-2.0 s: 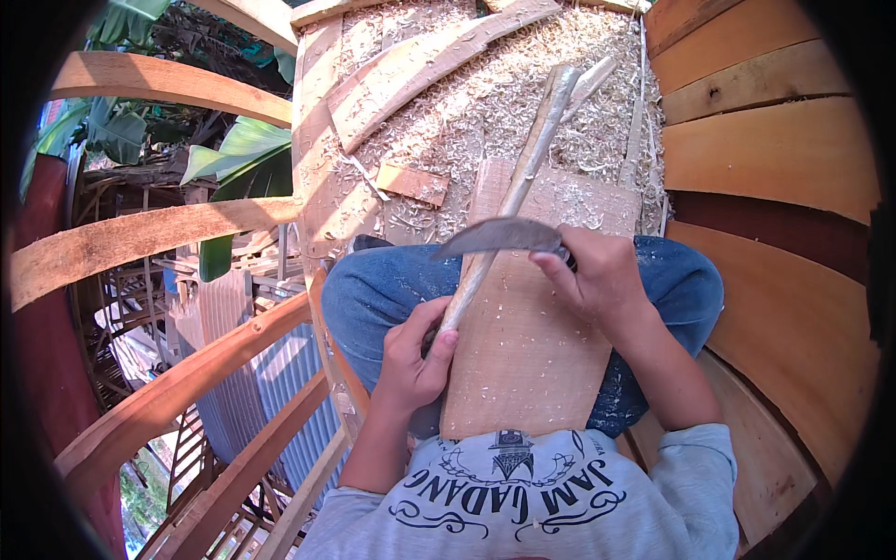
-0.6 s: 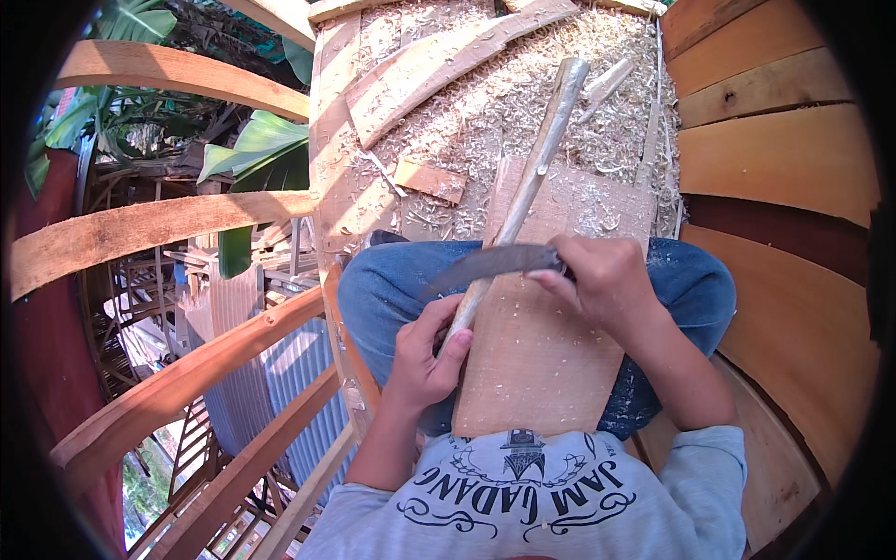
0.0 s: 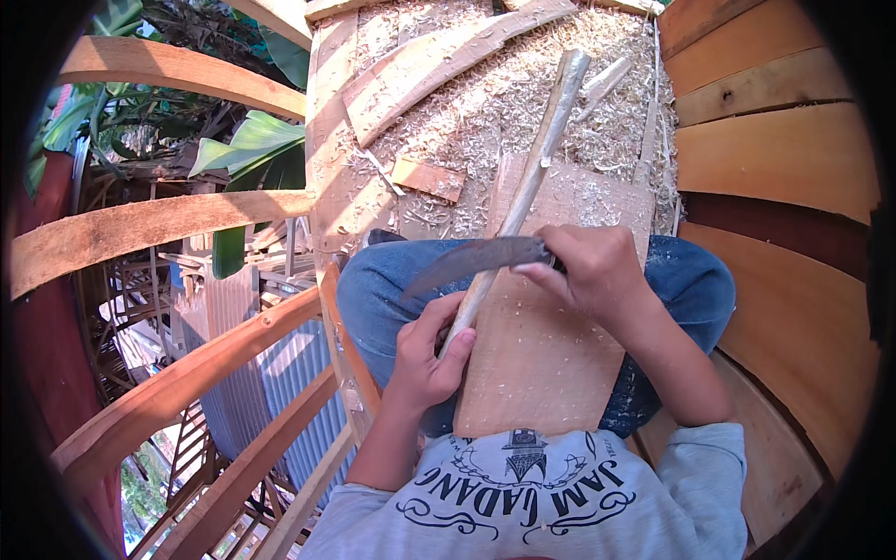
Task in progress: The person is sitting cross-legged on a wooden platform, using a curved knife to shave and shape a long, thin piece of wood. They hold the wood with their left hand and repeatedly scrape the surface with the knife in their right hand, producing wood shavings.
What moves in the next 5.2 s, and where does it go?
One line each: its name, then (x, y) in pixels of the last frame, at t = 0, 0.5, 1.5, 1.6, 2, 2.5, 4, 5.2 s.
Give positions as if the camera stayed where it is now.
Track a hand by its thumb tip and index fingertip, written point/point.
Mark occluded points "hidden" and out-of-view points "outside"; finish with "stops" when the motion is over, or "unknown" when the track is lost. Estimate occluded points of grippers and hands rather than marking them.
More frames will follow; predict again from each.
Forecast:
curved knife with wooden handle: (504, 252) (570, 189) (522, 277) (573, 181) (527, 268) (707, 167) (562, 247) (530, 249)
long thin wooden stick: (525, 196) (529, 210) (516, 205) (516, 210) (517, 207) (522, 204) (547, 209) (538, 208)
left hand: (472, 325)/(468, 293) (478, 339)/(468, 296) (484, 349)/(470, 296) (487, 347)/(473, 295) (487, 346)/(474, 297) (479, 344)/(469, 298) (488, 331)/(477, 297) (486, 333)/(475, 298)
right hand: (540, 221)/(570, 225) (619, 278)/(608, 264) (587, 284)/(574, 262) (597, 273)/(583, 250) (596, 266)/(580, 252) (680, 220)/(664, 214) (596, 244)/(635, 257) (577, 203)/(624, 214)

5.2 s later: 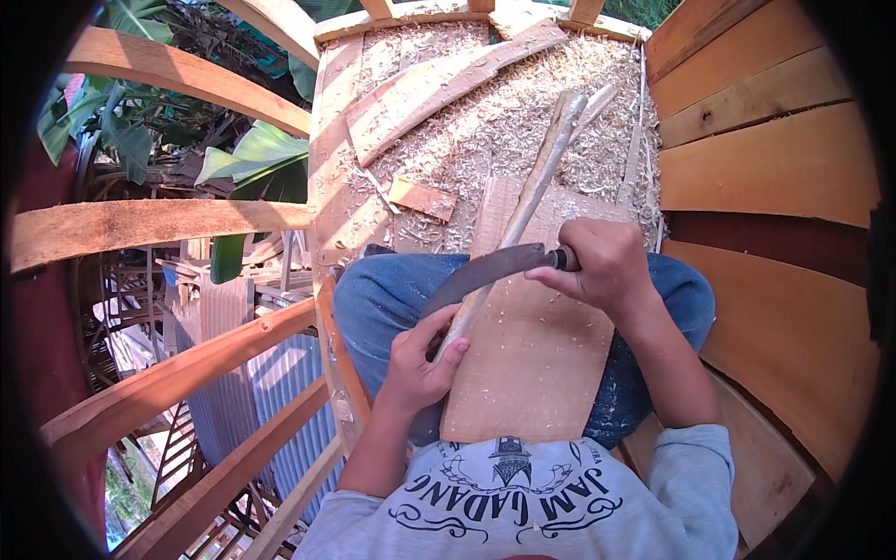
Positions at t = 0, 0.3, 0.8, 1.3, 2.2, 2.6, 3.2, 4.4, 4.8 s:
curved knife with wooden handle: (510, 260) (511, 259) (634, 110) (627, 139) (617, 158) (562, 212) (630, 158) (650, 160) (682, 153)
long thin wooden stick: (518, 224) (512, 225) (508, 220) (540, 271) (561, 249) (559, 203) (545, 212) (407, 310) (500, 299)
left hand: (469, 339)/(459, 307) (465, 338)/(455, 308) (461, 338)/(454, 309) (525, 308)/(552, 293) (559, 332)/(536, 340) (582, 305)/(553, 305) (589, 310)/(555, 318) (482, 257)/(499, 208) (587, 256)/(590, 223)
right hand: (550, 218)/(598, 227) (561, 197)/(606, 209) (645, 140)/(648, 176) (615, 177)/(592, 197) (599, 183)/(603, 203) (584, 201)/(594, 220) (624, 174)/(629, 197) (603, 226)/(562, 201) (615, 195)/(609, 203)

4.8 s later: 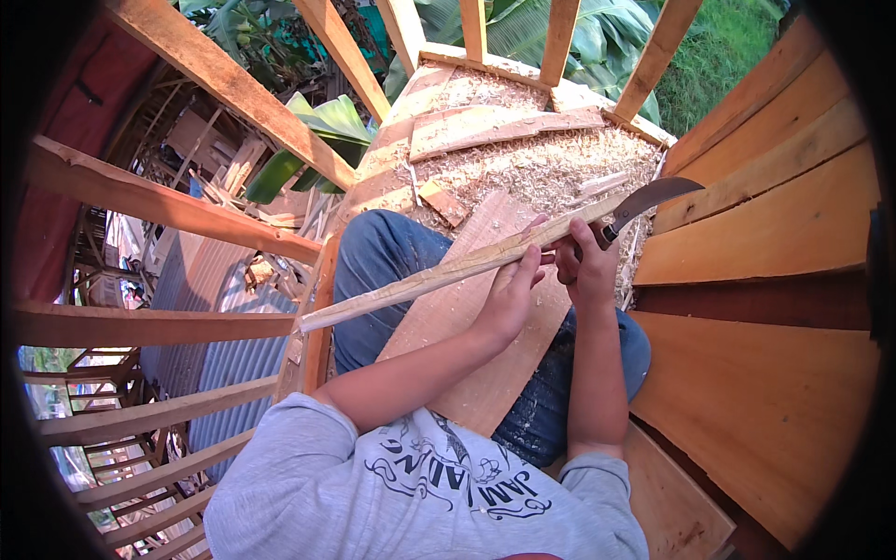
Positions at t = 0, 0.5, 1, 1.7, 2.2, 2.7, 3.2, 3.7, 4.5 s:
curved knife with wooden handle: (637, 203) (650, 198) (552, 214) (548, 213) (531, 238) (596, 218) (563, 230) (529, 243) (498, 254)
long thin wooden stick: (469, 263) (540, 250) (494, 236) (493, 242) (493, 232) (468, 231) (552, 267) (504, 220) (479, 228)
left hand: (541, 248)/(555, 238) (472, 306)/(463, 282) (472, 275)/(463, 287) (479, 289)/(480, 287) (482, 293)/(485, 273) (459, 296)/(467, 278) (485, 345)/(488, 322) (469, 312)/(459, 294) (458, 284)/(465, 294)
right hand: (576, 218)/(573, 227) (601, 210)/(596, 224) (549, 232)/(571, 254) (542, 228)/(577, 253) (524, 249)/(573, 260) (586, 227)/(602, 260) (636, 203)/(629, 241) (521, 254)/(569, 263) (506, 259)/(548, 271)

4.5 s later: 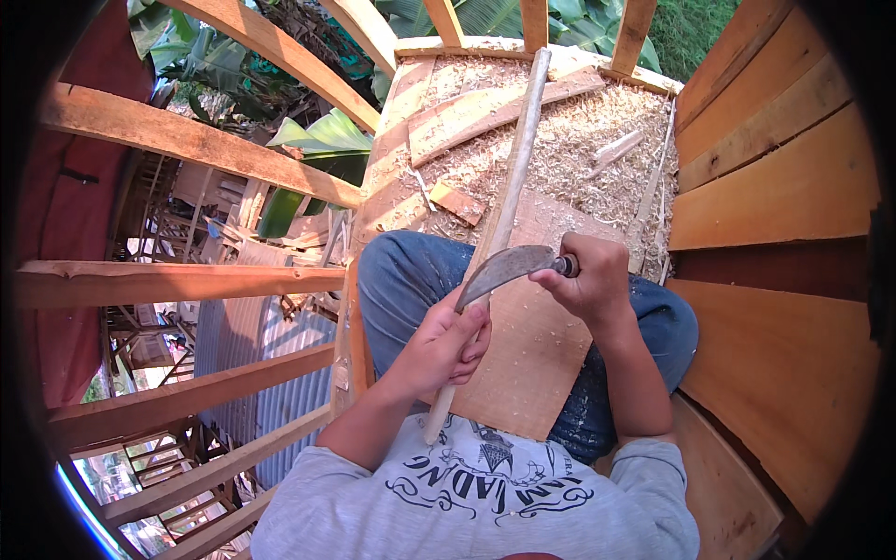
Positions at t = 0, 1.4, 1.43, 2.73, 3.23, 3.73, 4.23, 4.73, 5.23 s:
curved knife with wooden handle: (521, 260) (597, 195) (597, 194) (565, 211) (523, 254) (644, 152) (604, 206) (587, 225) (570, 227)
long thin wooden stick: (494, 241) (545, 273) (548, 274) (527, 226) (512, 204) (577, 216) (549, 204) (543, 193) (553, 193)
left hand: (483, 307)/(493, 313) (544, 335)/(535, 326) (546, 336)/(539, 328) (523, 319)/(512, 310) (513, 287)/(514, 269) (541, 329)/(530, 316) (539, 283)/(529, 263) (519, 269)/(527, 293) (536, 299)/(543, 287)
right hand: (530, 267)/(578, 266) (568, 231)/(543, 232) (558, 234)/(537, 231) (561, 225)/(606, 242) (519, 271)/(578, 267) (642, 169)/(655, 223) (567, 231)/(543, 239) (568, 229)/(586, 250) (598, 217)/(605, 233)

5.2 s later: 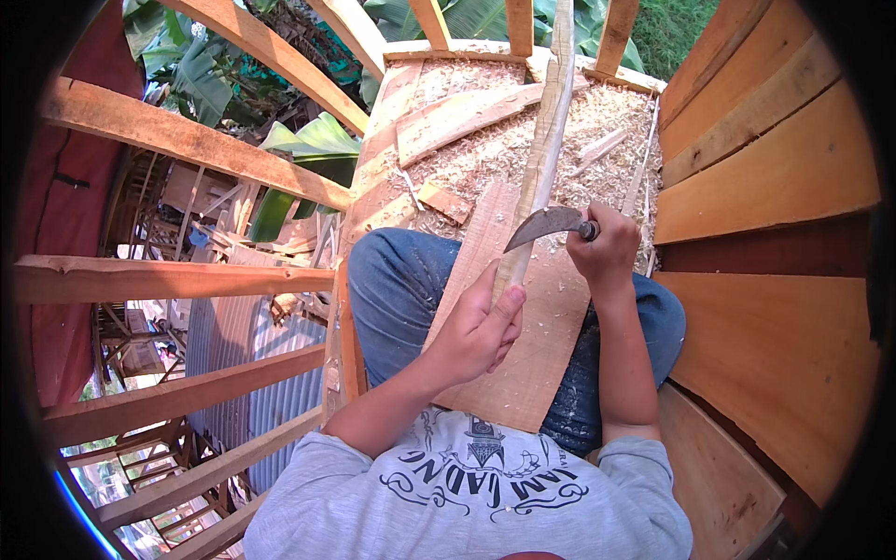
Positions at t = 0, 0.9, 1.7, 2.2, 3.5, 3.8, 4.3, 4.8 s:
curved knife with wooden handle: (554, 220) (536, 226) (647, 159) hidden (527, 224) (515, 247) (526, 236) (514, 241)
long thin wooden stick: (536, 185) (523, 167) (504, 169) (624, 222) (527, 176) (541, 177) (534, 181) (525, 183)
left hand: (522, 287)/(529, 277) (496, 285)/(502, 304) (482, 291)/(492, 311) (540, 349)/(549, 345) (448, 307)/(460, 301) stops
right hand: (581, 210)/(589, 225) (551, 223)/(564, 241) (626, 173)/(627, 202) (621, 177)/(618, 201) (523, 254)/(547, 259) (513, 272)/(536, 271) (526, 262)/(551, 263) (521, 262)/(548, 259)

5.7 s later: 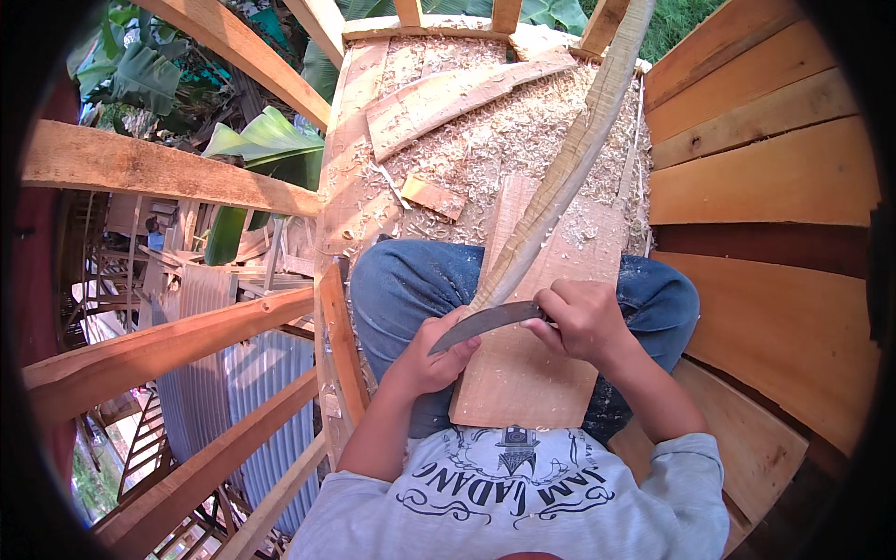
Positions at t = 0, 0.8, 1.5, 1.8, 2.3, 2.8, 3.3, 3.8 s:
curved knife with wooden handle: (501, 315) (556, 244) (510, 303) (514, 300) (607, 212) (562, 251) (558, 242) (560, 234)
left hand: (480, 334)/(485, 313) (479, 332)/(487, 314) (476, 332)/(486, 324) (478, 334)/(486, 323) (481, 341)/(481, 326) (481, 340)/(477, 329) stops
right hand: (538, 299)/(559, 290) (563, 266)/(582, 263) (537, 297)/(561, 293) (543, 305)/(566, 296) (588, 255)/(601, 262) (558, 285)/(591, 283) (567, 265)/(604, 269) (569, 254)/(601, 257)

